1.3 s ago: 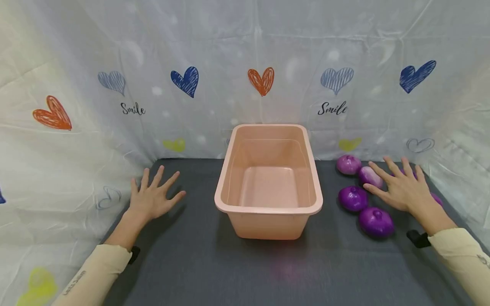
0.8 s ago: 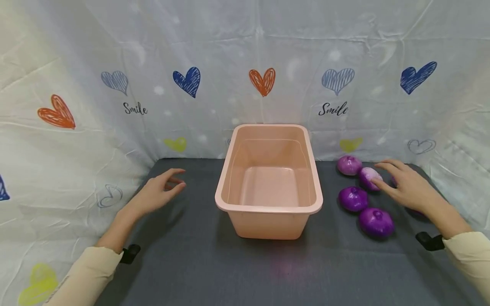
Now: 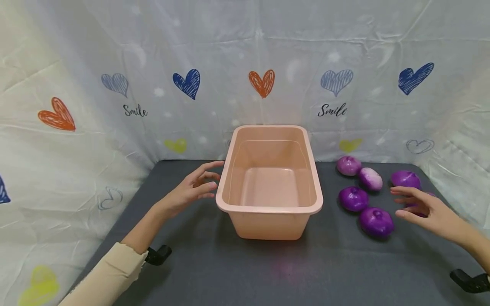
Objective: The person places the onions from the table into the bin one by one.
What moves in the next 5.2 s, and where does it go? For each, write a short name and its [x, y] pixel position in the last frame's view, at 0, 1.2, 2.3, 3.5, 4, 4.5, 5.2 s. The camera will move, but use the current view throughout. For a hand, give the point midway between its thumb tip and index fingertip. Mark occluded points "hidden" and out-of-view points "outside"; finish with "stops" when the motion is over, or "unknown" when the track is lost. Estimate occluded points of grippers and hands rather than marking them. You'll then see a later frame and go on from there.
purple onion: [376, 222] [375, 221] [367, 175] [310, 154] [259, 178] stops
left hand: [207, 173] [213, 175] [215, 170] stops
right hand: [373, 198] [355, 218] [353, 173] [296, 152] [298, 152] [323, 163] [351, 185]

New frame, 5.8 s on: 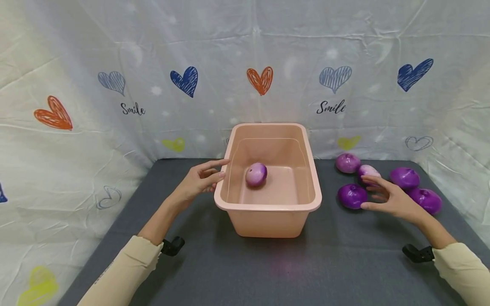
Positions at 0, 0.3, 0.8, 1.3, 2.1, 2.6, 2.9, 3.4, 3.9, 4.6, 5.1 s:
purple onion: [352, 196] [352, 196] [352, 195] [361, 186] [357, 159] [337, 145] [320, 142] [299, 148] [283, 190] stops
right hand: [343, 189] [340, 190] [334, 192] [344, 183] [341, 155] [322, 143] [307, 140] [286, 146] [300, 147] [349, 158] [383, 169]

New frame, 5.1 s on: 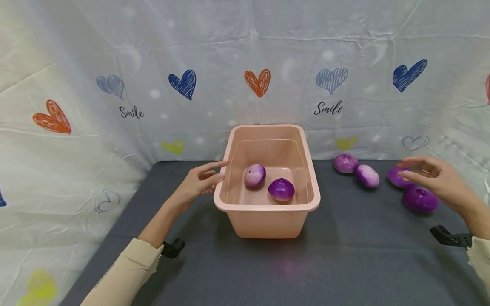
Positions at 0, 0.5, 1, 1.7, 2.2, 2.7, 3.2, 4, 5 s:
purple onion: [420, 199] [420, 199] [420, 199] [420, 199] [418, 200] [416, 194] [402, 188] [371, 172] [336, 149]
right hand: [380, 168] [398, 176] [408, 183] [399, 192] [397, 194] [394, 187] [382, 182] [352, 167] [320, 145]

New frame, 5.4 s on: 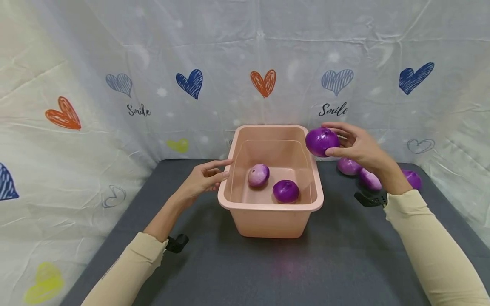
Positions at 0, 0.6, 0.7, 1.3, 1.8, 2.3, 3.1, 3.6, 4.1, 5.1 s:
purple onion: [322, 142] [294, 143] [291, 155] [253, 197] stops
right hand: [307, 139] [281, 139] [282, 138] [313, 144] [344, 151] [374, 160] [397, 175] [389, 175] [384, 176] [385, 176]

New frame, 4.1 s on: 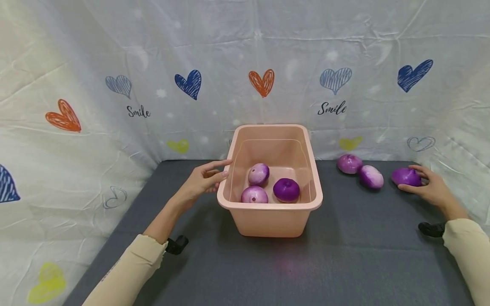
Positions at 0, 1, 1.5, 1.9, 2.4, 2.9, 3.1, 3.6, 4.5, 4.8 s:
purple onion: [407, 178] [407, 180] [398, 174] [389, 171] [375, 168] [355, 157] [347, 153] [334, 142] [267, 202] [267, 202]
right hand: [384, 175] [385, 175] [381, 171] [373, 169] [359, 165] [338, 154] [331, 151] [318, 141] [287, 142] [297, 143]

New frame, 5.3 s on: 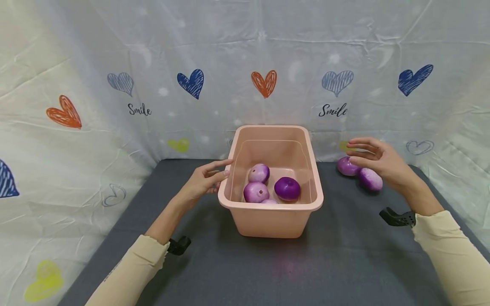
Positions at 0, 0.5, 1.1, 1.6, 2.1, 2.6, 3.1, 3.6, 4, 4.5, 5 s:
purple and white onion: [370, 179] [370, 179] [370, 179] [370, 179] [368, 178] [369, 179] [374, 178] [380, 177] [381, 175] [366, 167] [351, 159]
right hand: [331, 151] [363, 159] [364, 169] [356, 173] [350, 175] [350, 176] [357, 176] [363, 175] [364, 173] [352, 165] [337, 158]

